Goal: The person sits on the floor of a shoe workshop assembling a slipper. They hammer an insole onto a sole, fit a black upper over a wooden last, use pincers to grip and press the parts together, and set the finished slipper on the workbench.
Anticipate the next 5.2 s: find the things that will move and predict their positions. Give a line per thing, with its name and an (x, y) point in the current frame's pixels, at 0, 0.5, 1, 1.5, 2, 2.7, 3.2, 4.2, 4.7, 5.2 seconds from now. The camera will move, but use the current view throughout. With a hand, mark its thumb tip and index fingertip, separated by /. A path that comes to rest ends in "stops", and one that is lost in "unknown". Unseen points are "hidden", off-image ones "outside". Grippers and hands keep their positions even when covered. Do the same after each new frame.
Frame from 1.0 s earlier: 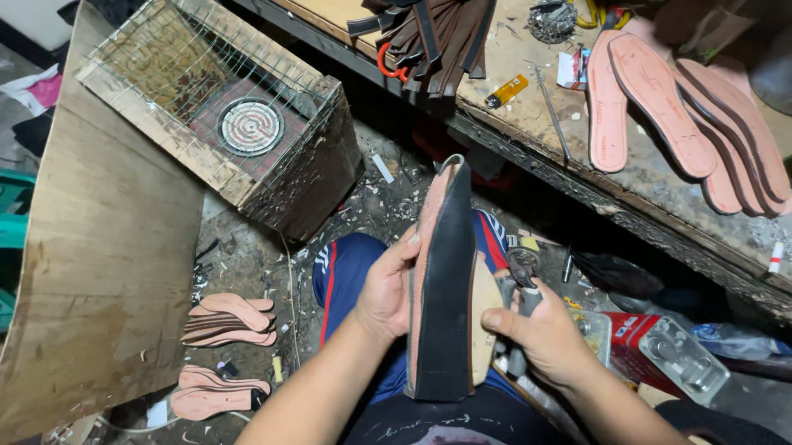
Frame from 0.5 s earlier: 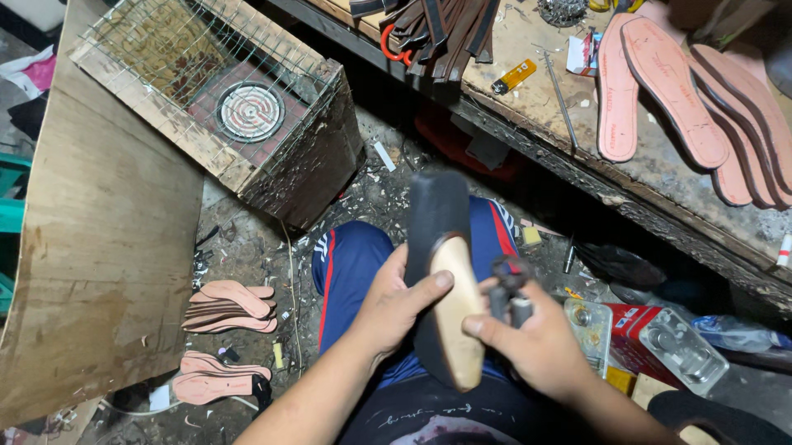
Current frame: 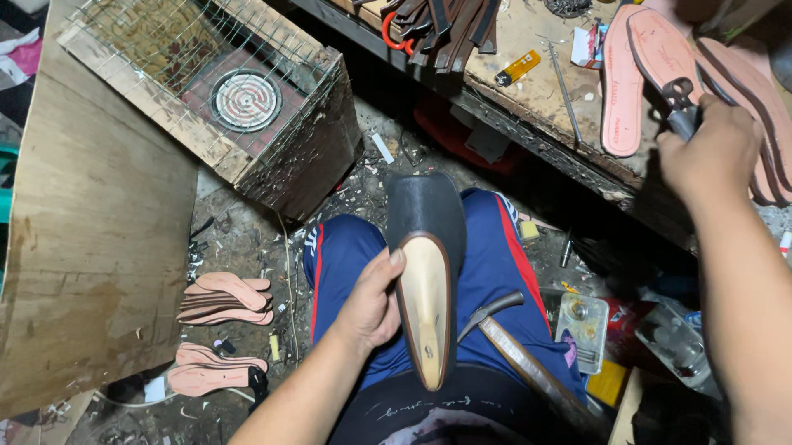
black leather shoe upper: (424, 253) (383, 235) (384, 223) (387, 211) (465, 225) (441, 236) (445, 228) (446, 272) (425, 197) (359, 181)
wooden last with pink insole: (424, 290) (384, 235) (389, 253) (384, 251) (486, 236) (438, 240) (439, 232) (439, 268) (397, 210) (400, 211)
wooden-handled hammer: (520, 352) (520, 352) (569, 330) (728, 116) (715, 129) stops
left hand: (398, 251)/(426, 244) (346, 206)/(386, 202) (357, 222)/(391, 215) (347, 213)/(386, 209) (433, 236)/(430, 196) (440, 250)/(446, 202) (436, 245)/(446, 195) (424, 279)/(451, 223) (382, 203)/(387, 160) (337, 183)/(384, 164)
right hand: (661, 133)/(698, 96) (656, 178)/(695, 152) (567, 340)/(581, 335) (710, 119)/(722, 144) (515, 217)/(483, 211) (487, 229)/(485, 202) (507, 209)/(500, 194) (516, 167)/(508, 169) (479, 238)/(426, 227) (415, 318)/(446, 226)

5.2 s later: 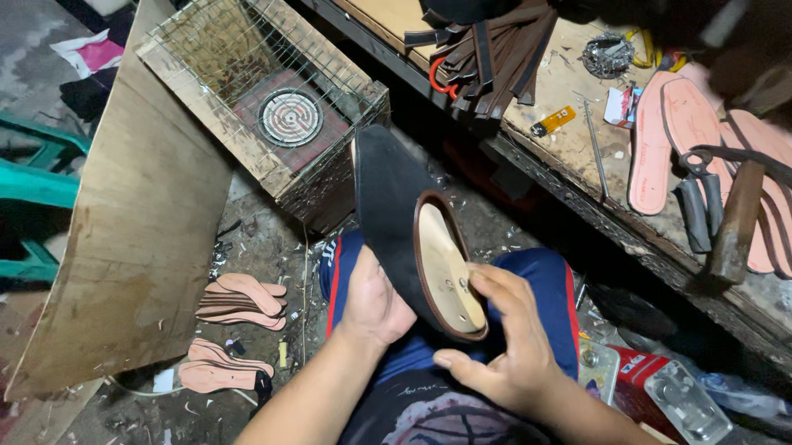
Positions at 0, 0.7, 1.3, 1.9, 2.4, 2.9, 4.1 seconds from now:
black leather shoe upper: (402, 222) (371, 234) (374, 239) (401, 244) (530, 205) (693, 55) hidden
wooden last with pink insole: (436, 253) (408, 247) (406, 264) (356, 230) (334, 235) (358, 322) (372, 307)
left hand: (381, 221)/(425, 208) (368, 233)/(401, 221) (370, 242)/(415, 231) (338, 237)/(386, 220) (305, 224)/(342, 212) (345, 332)/(354, 304) (363, 350)/(347, 299)
right hand: (439, 356)/(480, 276) (445, 334)/(458, 308) (437, 356)/(443, 317) (442, 351)/(444, 302) (518, 286)/(528, 268) (697, 128)/(728, 106) unknown

